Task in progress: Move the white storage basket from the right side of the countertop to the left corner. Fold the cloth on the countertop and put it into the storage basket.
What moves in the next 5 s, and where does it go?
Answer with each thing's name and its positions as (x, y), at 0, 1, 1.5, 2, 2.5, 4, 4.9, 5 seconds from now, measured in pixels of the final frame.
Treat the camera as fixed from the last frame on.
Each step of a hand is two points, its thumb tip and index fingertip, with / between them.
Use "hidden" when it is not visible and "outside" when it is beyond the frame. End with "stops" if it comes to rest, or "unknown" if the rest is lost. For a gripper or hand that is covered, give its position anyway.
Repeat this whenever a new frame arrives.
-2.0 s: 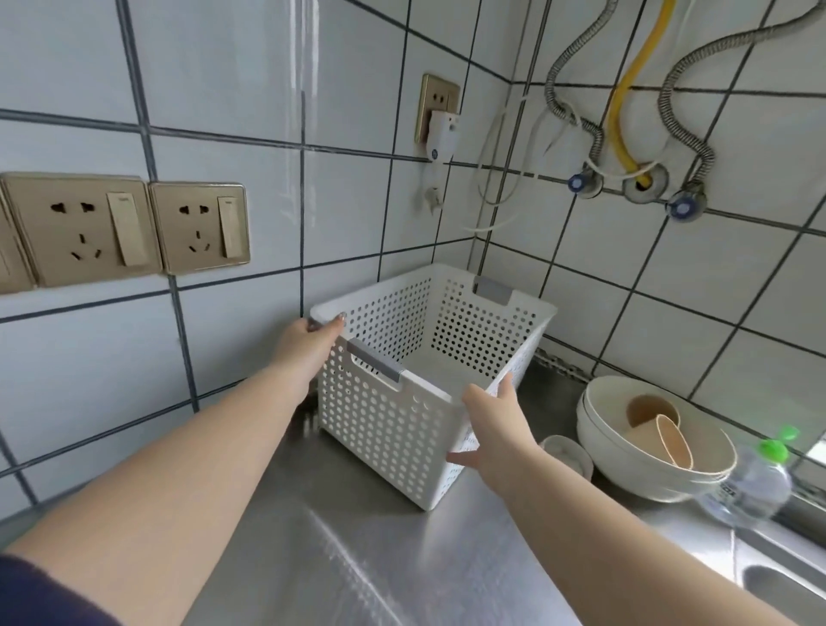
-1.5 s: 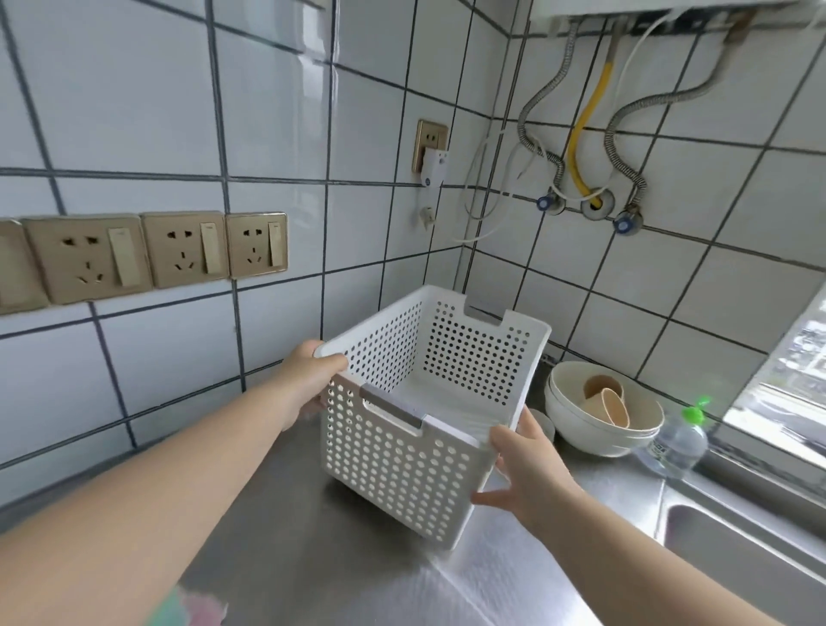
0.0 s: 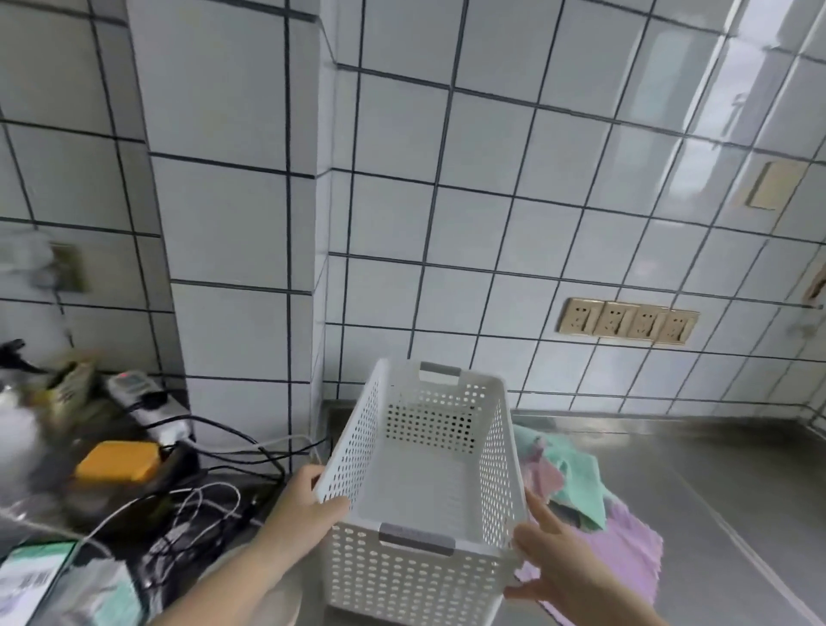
white perforated storage basket: (421, 490) (399, 452) (397, 446) (396, 447) (377, 455) hidden hidden hidden
left hand: (344, 502)/(338, 477) (335, 485)/(323, 468) (333, 475)/(321, 457) (334, 469)/(320, 448) (322, 486)/(308, 446) unknown
right hand: (512, 552)/(497, 488) (478, 493)/(459, 445) (476, 478)/(456, 437) (468, 467)/(477, 434) (456, 495)/(481, 457) unknown

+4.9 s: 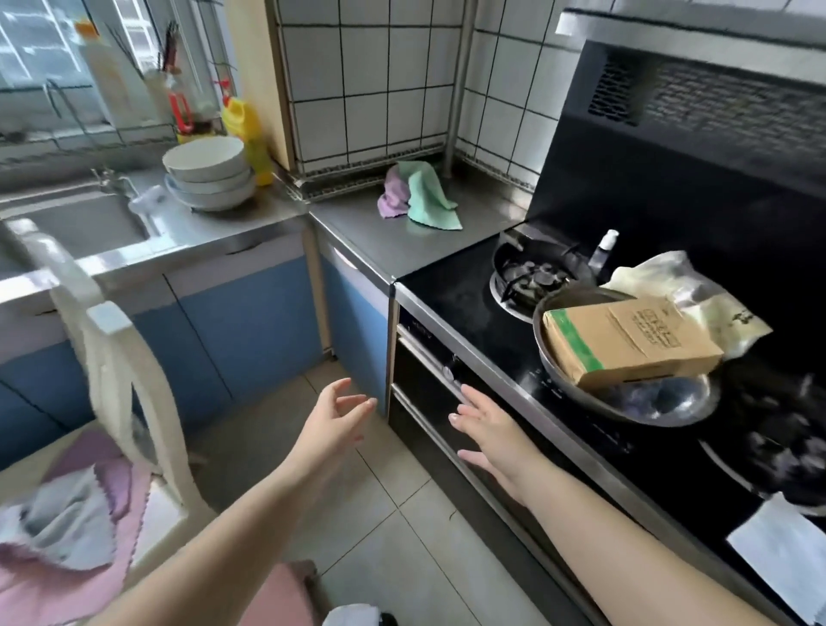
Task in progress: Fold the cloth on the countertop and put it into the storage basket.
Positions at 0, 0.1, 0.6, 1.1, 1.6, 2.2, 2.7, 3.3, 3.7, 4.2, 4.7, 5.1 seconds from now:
light pink and mint green cloth: (427, 196) (427, 196) (427, 196) (427, 196) (427, 196) (428, 197) (431, 173) (453, 155) (455, 141) (421, 146) (380, 203) (373, 230)
left hand: (372, 393)/(350, 370) (373, 353)/(353, 335) (359, 250)/(347, 241) (378, 202)/(374, 200) (396, 187)/(396, 189) (404, 219)/(412, 219) (431, 163)/(431, 165) (430, 107)/(437, 114) (421, 90)/(430, 92) (385, 99)/(391, 98) (334, 192)/(338, 191) (330, 209)/(333, 211)
right hand: (452, 412)/(460, 380) (446, 376)/(453, 350) (416, 255)/(423, 243) (423, 209)/(428, 204) (415, 213)/(420, 208) (430, 224)/(435, 223) (451, 171)/(454, 171) (481, 111)/(478, 110) (494, 102)/(491, 100) (458, 121)/(457, 124) (411, 218)/(404, 209) (407, 242)/(404, 239)

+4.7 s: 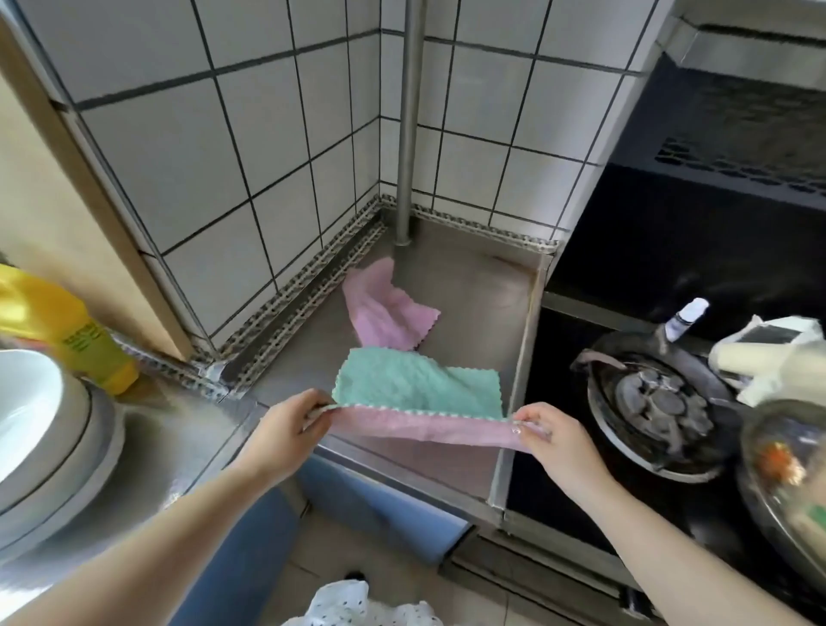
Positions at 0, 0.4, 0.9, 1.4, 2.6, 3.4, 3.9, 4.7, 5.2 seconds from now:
light pink and mint green cloth: (421, 400) (419, 443) (416, 432) (415, 429) (409, 429) (400, 431) (405, 431) (457, 425) (451, 437)
left hand: (329, 415)/(333, 408) (327, 441)/(328, 436) (340, 390)/(337, 399) (341, 382)/(340, 387) (391, 423)/(367, 386) (343, 462)/(335, 484) (387, 466)/(386, 484) (430, 405)/(432, 384) (427, 469)/(428, 407)
right hand: (517, 431)/(509, 428) (506, 458)/(500, 456) (491, 400)/(485, 398) (484, 393)/(478, 395) (425, 426)/(443, 407) (410, 397)/(405, 383) (409, 402)/(414, 395) (491, 404)/(497, 388) (474, 461)/(462, 423)

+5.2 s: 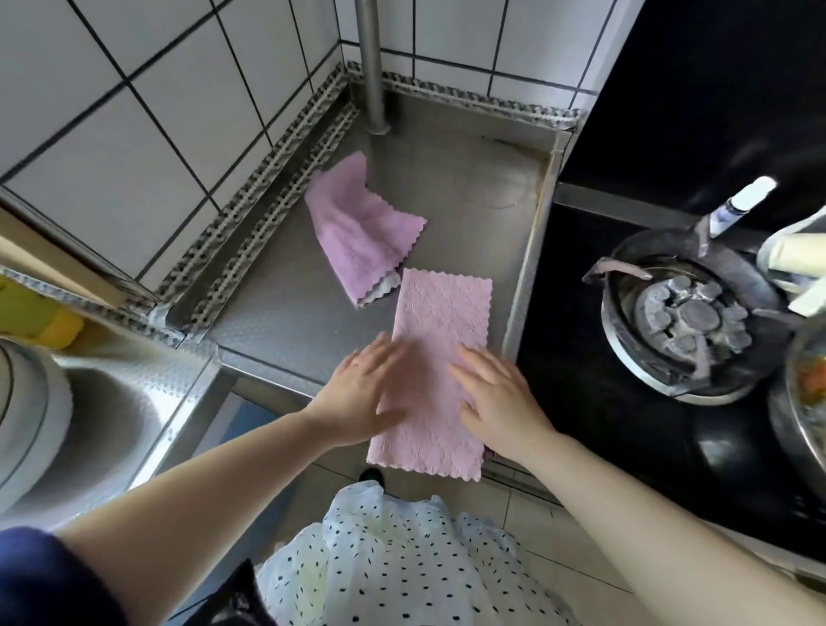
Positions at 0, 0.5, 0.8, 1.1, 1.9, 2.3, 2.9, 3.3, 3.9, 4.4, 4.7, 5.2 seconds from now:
light pink and mint green cloth: (435, 372) (433, 372) (435, 373) (441, 323) (443, 314) (444, 308) (439, 311) (439, 311) (434, 317) (340, 329) (253, 323) (247, 318)
left hand: (409, 408)/(408, 339) (368, 407)/(409, 377) (376, 423)/(402, 389) (402, 344)/(396, 365) (397, 283)/(405, 302) (421, 295)/(423, 270) (447, 321)/(443, 276) (432, 309)/(417, 269) (396, 305)/(400, 309) (317, 302)/(310, 302) (219, 294)/(212, 279) (264, 323)/(256, 288)
right hand: (462, 396)/(448, 354) (475, 491)/(449, 411) (488, 461)/(450, 417) (478, 354)/(482, 374) (484, 292)/(483, 307) (486, 293)/(487, 309) (438, 296)/(443, 285) (432, 315)/(464, 285) (469, 307)/(477, 295) (377, 322)/(378, 319) (287, 318)/(291, 311) (289, 313)/(294, 311)

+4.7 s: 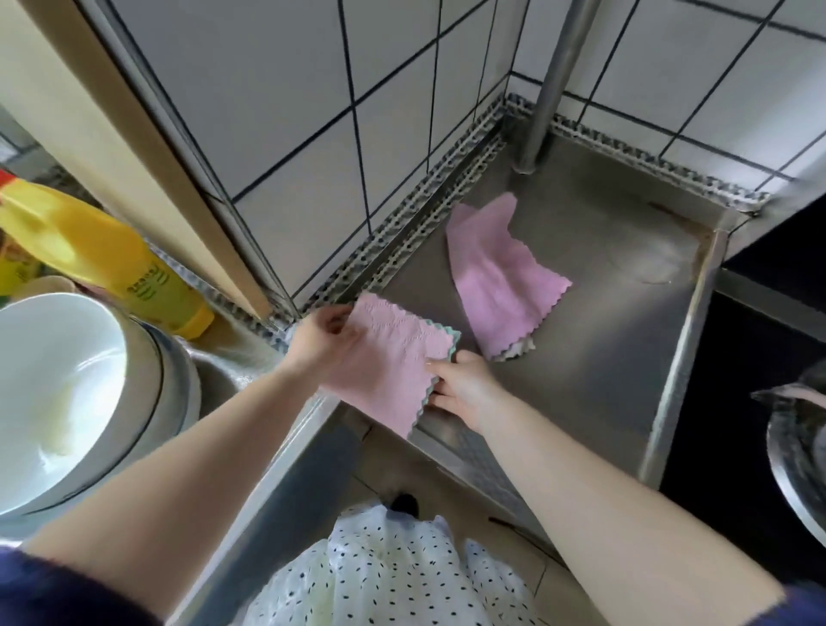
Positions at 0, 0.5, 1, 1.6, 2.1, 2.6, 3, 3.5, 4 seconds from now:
purple cloth with grey backing: (502, 276) (502, 276) (502, 276) (501, 295) (506, 288) (585, 268) (599, 284) (677, 235) (656, 273)
left hand: (358, 323)/(349, 303) (397, 364)/(390, 320) (403, 331)/(414, 315) (512, 248)/(530, 248) (538, 259)/(542, 255) (577, 228)/(575, 209) (629, 232)/(620, 199) (658, 123)/(677, 102) (562, 233)/(558, 236)
right hand: (422, 364)/(426, 357) (417, 354)/(423, 354) (474, 349)/(474, 349) (549, 288)/(544, 286) (572, 277)/(563, 270) (699, 249)/(690, 245) outside/(810, 226) outside (751, 312)/(749, 296)

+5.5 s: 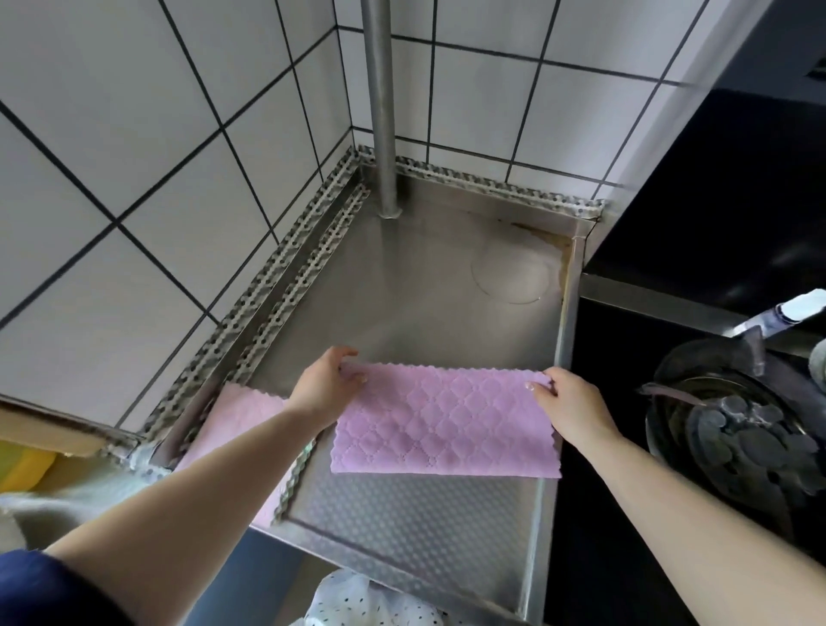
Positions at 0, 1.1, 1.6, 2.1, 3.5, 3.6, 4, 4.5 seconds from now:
purple cloth with grey backing: (447, 421) (445, 419) (445, 419) (440, 414) (434, 464) (432, 464) (432, 444) (440, 392)
left hand: (361, 374)/(353, 349) (433, 448)/(417, 406) (422, 423)/(393, 371) (441, 484)/(439, 462) (356, 501)/(378, 498) (360, 507)/(379, 500) (366, 505)/(386, 481) (400, 392)/(389, 409)
right hand: (532, 383)/(538, 388) (441, 432)/(440, 402) (467, 437)/(489, 399) (472, 429)/(457, 396) (501, 557)/(481, 526) (495, 548)/(481, 526) (481, 488)/(478, 480) (491, 388)/(493, 400)

